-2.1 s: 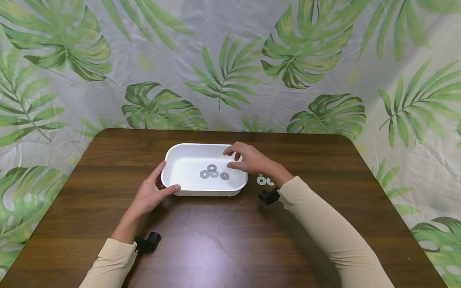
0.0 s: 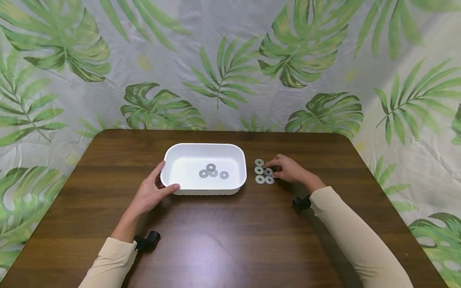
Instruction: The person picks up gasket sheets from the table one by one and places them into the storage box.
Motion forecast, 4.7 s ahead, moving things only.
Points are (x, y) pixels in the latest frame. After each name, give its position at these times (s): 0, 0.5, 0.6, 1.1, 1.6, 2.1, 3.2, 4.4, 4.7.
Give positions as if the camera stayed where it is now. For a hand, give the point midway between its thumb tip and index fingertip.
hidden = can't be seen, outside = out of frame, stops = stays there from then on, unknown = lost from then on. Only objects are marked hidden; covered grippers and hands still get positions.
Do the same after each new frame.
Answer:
gray metal ring gasket: (269, 171) (270, 170) (270, 170) (270, 169) (269, 170) (271, 160) (248, 149) (224, 155) (224, 155)
right hand: (271, 171) (272, 170) (272, 169) (271, 169) (271, 170) (272, 161) (249, 150) (226, 156) (227, 156)

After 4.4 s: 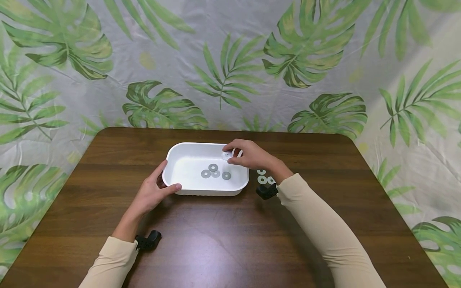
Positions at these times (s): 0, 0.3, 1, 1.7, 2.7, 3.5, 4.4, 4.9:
gray metal ring gasket: (227, 155) (227, 155) (226, 169) stops
right hand: (229, 156) (229, 156) (239, 153) (270, 169) (274, 180) (274, 178) (273, 180) (271, 176)

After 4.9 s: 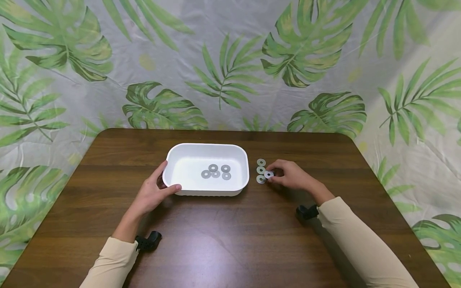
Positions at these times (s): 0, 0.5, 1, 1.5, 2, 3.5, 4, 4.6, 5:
gray metal ring gasket: (269, 174) (262, 165) (248, 160) (241, 159) (233, 154) (203, 157) stops
right hand: (271, 175) (263, 166) (249, 160) (243, 160) (234, 156) (205, 158) (204, 157) stops

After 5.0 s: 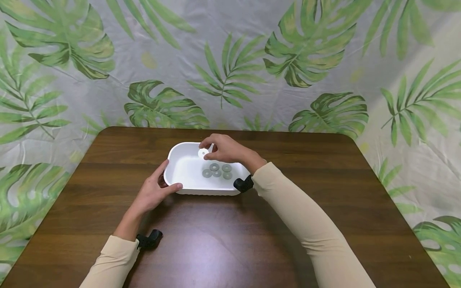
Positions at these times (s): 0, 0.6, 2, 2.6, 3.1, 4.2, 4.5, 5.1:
gray metal ring gasket: (203, 153) (207, 174) stops
right hand: (206, 153) (225, 153) (271, 160) (265, 161) (264, 161) (269, 161) stops

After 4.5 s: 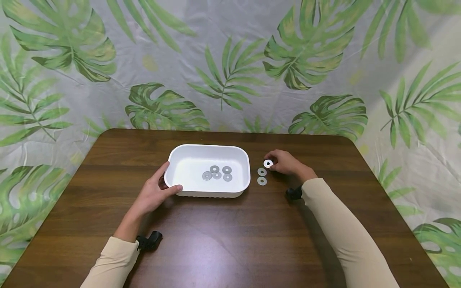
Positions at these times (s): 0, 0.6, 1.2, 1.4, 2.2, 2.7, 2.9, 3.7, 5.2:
gray metal ring gasket: (268, 163) (268, 164) (267, 162) (267, 160) (257, 148) (245, 147) (233, 146) (207, 156) (212, 166)
right hand: (270, 163) (271, 163) (269, 163) (270, 160) (259, 148) (247, 147) (236, 148) (209, 157) (214, 150)

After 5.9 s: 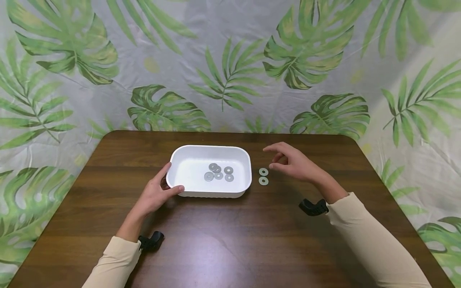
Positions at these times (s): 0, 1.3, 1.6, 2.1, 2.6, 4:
right hand: (269, 158) (267, 168) stops

